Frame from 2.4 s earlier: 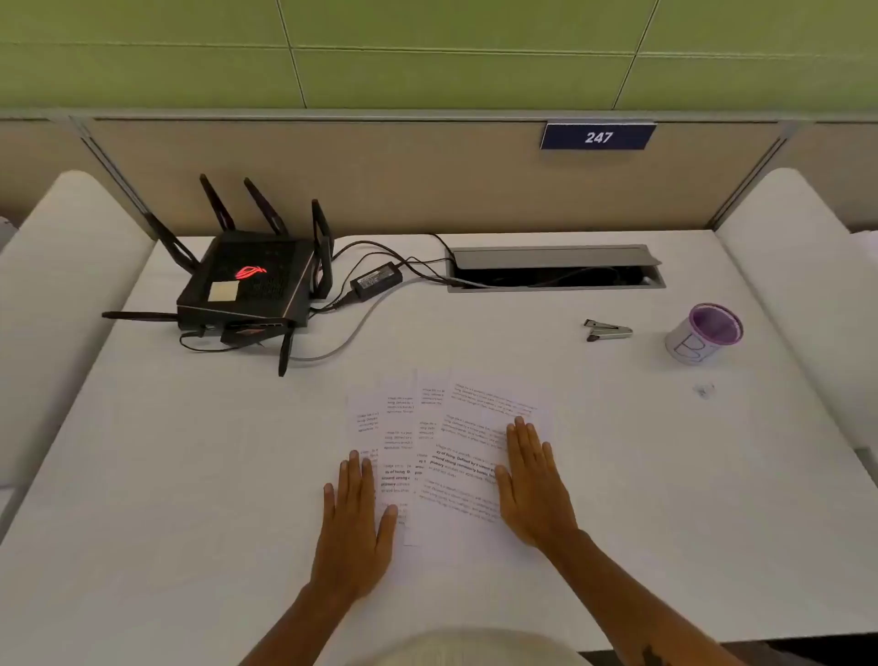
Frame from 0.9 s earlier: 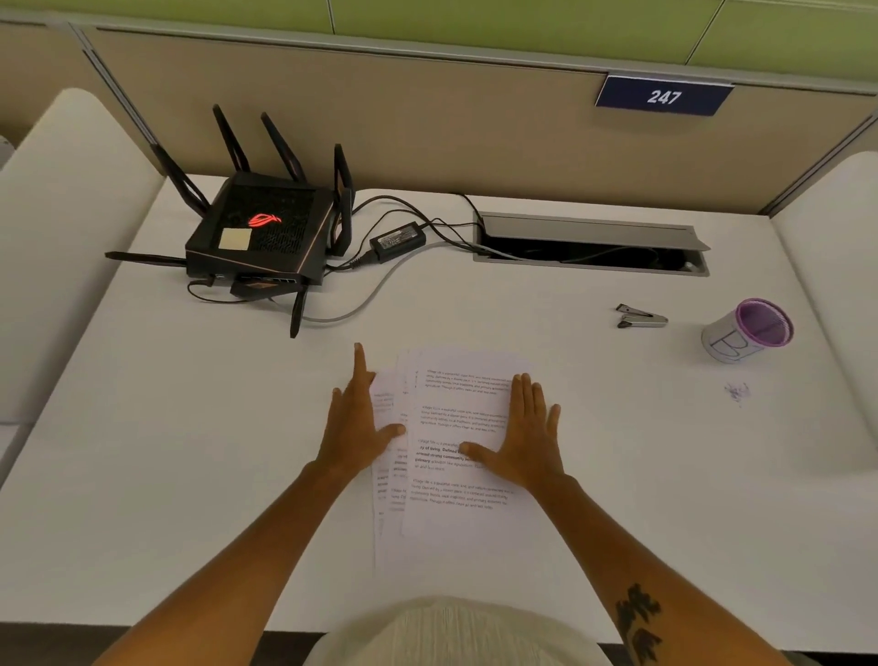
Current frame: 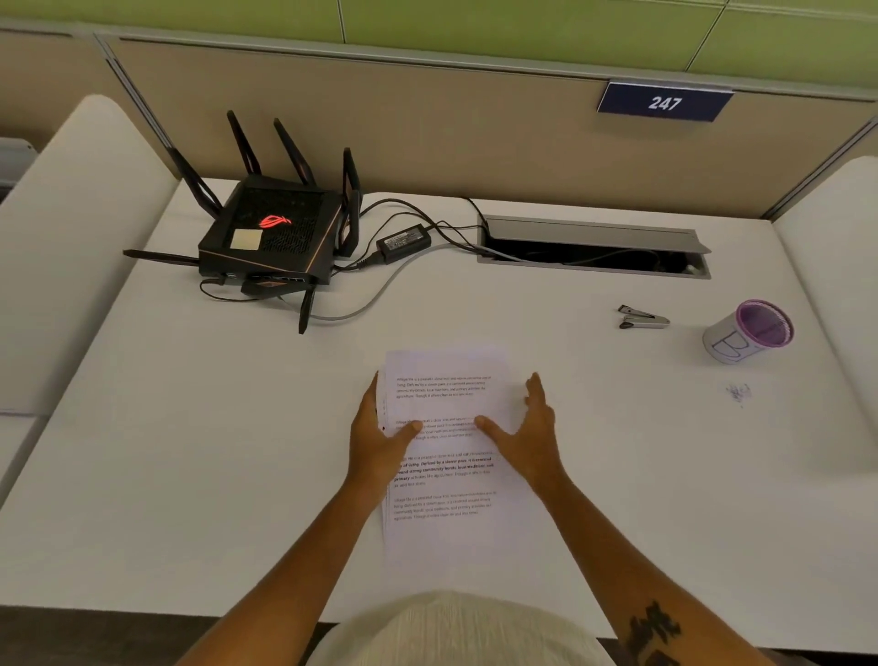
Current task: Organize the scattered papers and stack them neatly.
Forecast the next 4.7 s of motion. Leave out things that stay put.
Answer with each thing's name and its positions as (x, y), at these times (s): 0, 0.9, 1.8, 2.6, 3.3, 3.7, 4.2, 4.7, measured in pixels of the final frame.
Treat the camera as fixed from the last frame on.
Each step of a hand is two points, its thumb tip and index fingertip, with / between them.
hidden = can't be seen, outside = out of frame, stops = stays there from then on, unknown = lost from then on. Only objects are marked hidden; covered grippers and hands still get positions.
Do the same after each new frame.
stack of printed white papers: (450, 460) (495, 362) (486, 365) (428, 354) (471, 383) (480, 386) (488, 393) (440, 359)
left hand: (421, 421)/(386, 379) (449, 343)/(435, 321) (448, 367)/(428, 346) (412, 377)/(399, 359) (388, 384)/(379, 367) (416, 398)/(407, 385) (420, 396)/(411, 386) (380, 392)/(365, 374)
right hand: (473, 419)/(532, 377) (548, 357)/(564, 330) (524, 379)/(535, 356) (523, 404)/(519, 391) (555, 380)/(557, 369) (554, 407)/(557, 394) (557, 406)/(560, 394) (545, 402)/(535, 383)

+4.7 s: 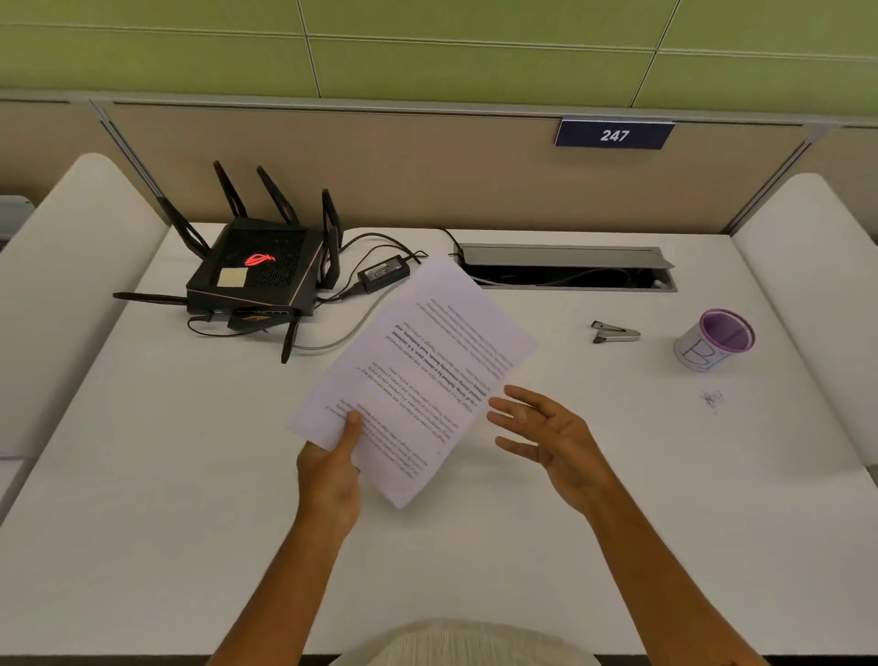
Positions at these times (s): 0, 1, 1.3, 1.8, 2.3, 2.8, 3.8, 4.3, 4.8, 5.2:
stack of printed white papers: (416, 379) (446, 393) (456, 398) (462, 414) (395, 389) (414, 414) (453, 426) (446, 450) (470, 489) (483, 519)
left hand: (358, 413)/(343, 397) (408, 385)/(396, 363) (418, 394)/(404, 373) (429, 421)/(416, 401) (379, 413)/(372, 398) (357, 434)/(348, 412) (380, 445)/(373, 435) (379, 469)/(368, 456) (416, 447)/(394, 408) (439, 436)/(448, 436)
right hand: (515, 414)/(507, 397) (491, 396)/(495, 370) (501, 401)/(504, 376) (491, 428)/(493, 409) (495, 447)/(495, 425) (495, 429)/(497, 414) (522, 440)/(526, 427) (527, 422)/(525, 415) (507, 423)/(509, 425) (505, 443)/(506, 444)

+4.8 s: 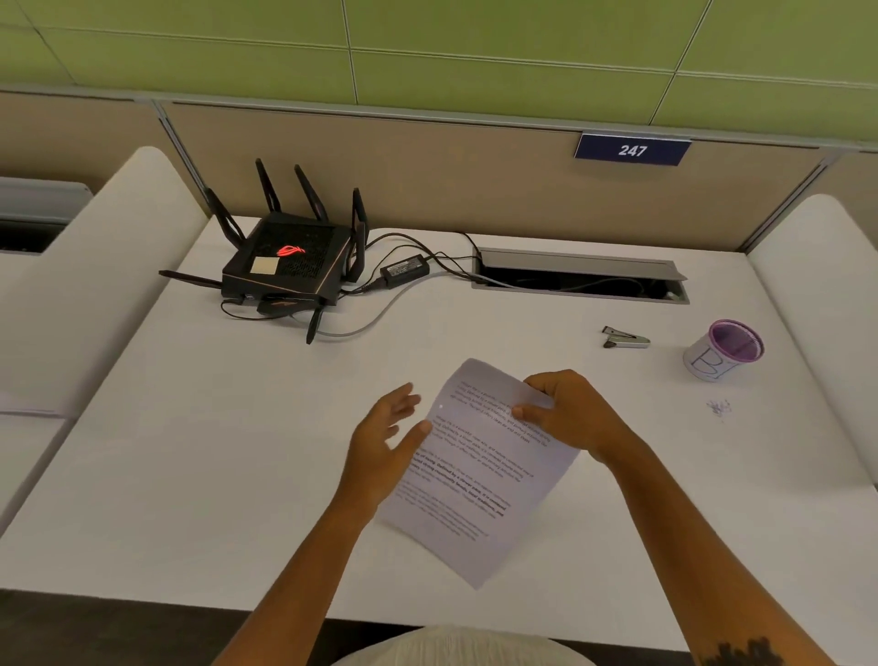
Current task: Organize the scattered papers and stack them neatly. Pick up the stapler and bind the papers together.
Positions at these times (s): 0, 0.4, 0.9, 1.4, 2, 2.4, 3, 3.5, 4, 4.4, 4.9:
stack of printed white papers: (476, 467) (488, 494) (503, 500) (493, 488) (492, 465) (491, 466) (485, 473) (468, 500) (466, 512) stops
small silver stapler: (624, 338) (624, 338) (624, 338) (624, 338) (624, 338) (616, 341) (558, 353) (494, 380) (475, 399) stops
left hand: (428, 423)/(409, 387) (450, 413)/(459, 415) (459, 421)/(468, 424) (451, 410)/(461, 415) (452, 397)/(461, 396) (454, 396)/(464, 399) (453, 400)/(464, 400) (457, 412)/(463, 425) (459, 418)/(459, 436) stops
right hand: (515, 407)/(517, 410) (512, 426)/(513, 427) (520, 431)/(521, 423) (536, 391)/(540, 394) (607, 360)/(620, 323) (611, 354)/(613, 334) (545, 363)/(544, 349) (484, 401)/(473, 379) (471, 421)/(459, 398) stops

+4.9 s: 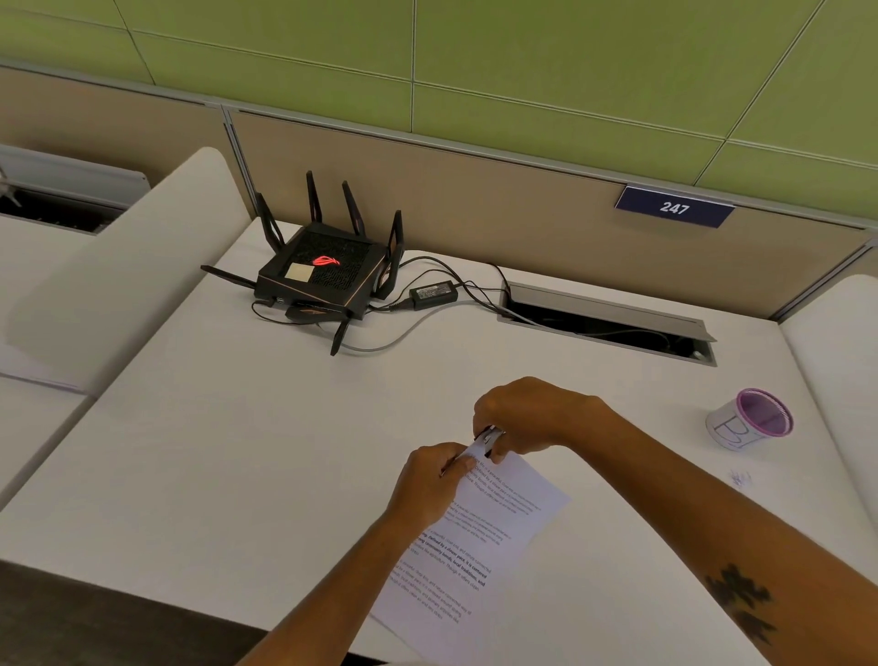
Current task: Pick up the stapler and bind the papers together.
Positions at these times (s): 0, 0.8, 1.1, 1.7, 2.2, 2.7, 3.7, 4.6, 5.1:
stack of printed white papers: (464, 549) (473, 549) (478, 548) (473, 541) (464, 518) (494, 445) (506, 442) (481, 486) (475, 429)
small silver stapler: (488, 438) (489, 439) (486, 439) (493, 424) (533, 410) (510, 464) (559, 470) (570, 504) (552, 445)
left hand: (470, 452)/(470, 465) (501, 451)/(493, 446) (498, 448)/(492, 450) (481, 449)/(467, 413) (458, 426)/(457, 415) (485, 420)/(488, 401) (521, 509)/(482, 426) (440, 463)/(447, 437) (443, 416)/(429, 385)
right hand: (490, 457)/(482, 435) (502, 435)/(500, 435) (503, 430)/(503, 433) (501, 437)/(480, 417) (510, 422)/(513, 397) (482, 457)/(492, 424) (514, 449)/(516, 453) (539, 491)/(542, 491) (527, 440)/(530, 439)

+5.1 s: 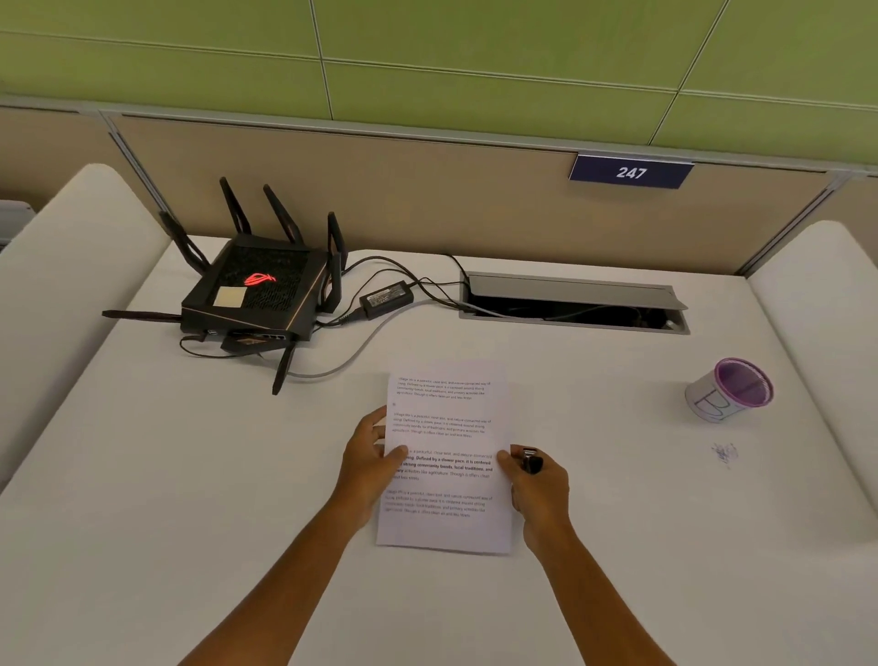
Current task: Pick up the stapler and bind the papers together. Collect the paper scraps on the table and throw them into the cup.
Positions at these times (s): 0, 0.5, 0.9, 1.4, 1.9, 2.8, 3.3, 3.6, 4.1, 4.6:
stack of printed white papers: (446, 453) (441, 401) (436, 387) stops
small silver stapler: (530, 460) (506, 395) (497, 387) (495, 385) (527, 383) (593, 346) (593, 345) (611, 349) stops
left hand: (409, 444)/(390, 409) (408, 392)/(397, 362) (407, 383)/(396, 357) (405, 387)/(386, 354) (427, 407)/(398, 370) (467, 469)/(436, 424) (477, 467)/(443, 423) (476, 451)/(446, 407) (505, 457)/(475, 411) (566, 494)/(538, 442)
right hand: (503, 456)/(506, 454) (482, 399)/(491, 397) (478, 390)/(490, 390) (476, 387)/(491, 390) (515, 388)/(525, 371) (604, 365)/(585, 336) (599, 362)/(587, 331) (566, 369)/(582, 331) (596, 427)/(614, 392) (686, 474)/(706, 440)

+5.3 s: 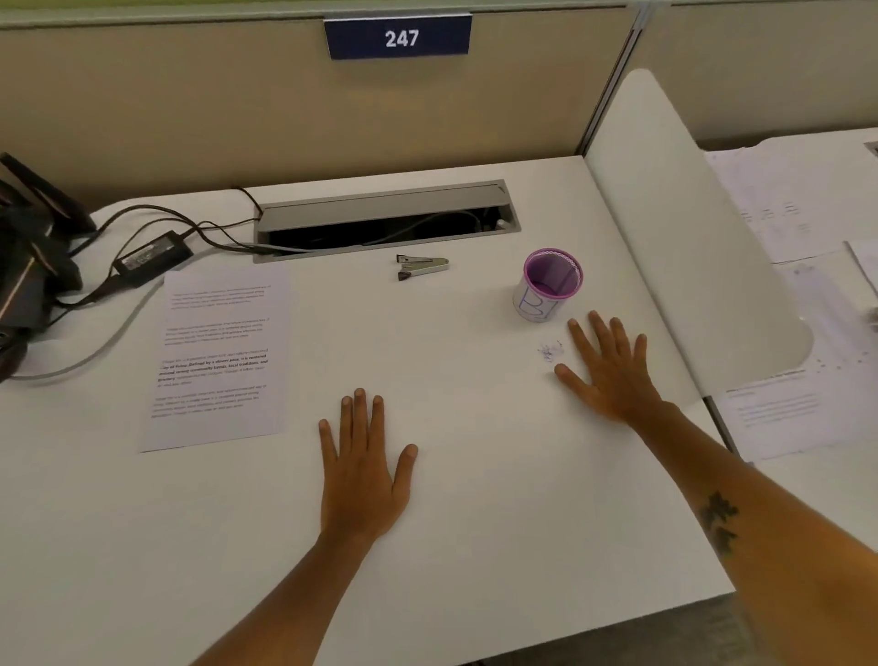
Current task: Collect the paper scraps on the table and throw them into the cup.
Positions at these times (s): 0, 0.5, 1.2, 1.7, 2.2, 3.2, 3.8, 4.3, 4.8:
small pile of paper scraps: (550, 352) (550, 352) (550, 352) (550, 352) (535, 348) (547, 349) (577, 317) (561, 276) hidden
right hand: (562, 365)/(576, 324) (547, 370)/(559, 324) (526, 390)/(574, 358) (532, 373)/(558, 339) (543, 368)/(529, 346) (558, 361)/(543, 350) (584, 327)/(577, 316) (561, 276)/(562, 269) (551, 282)/(550, 268)

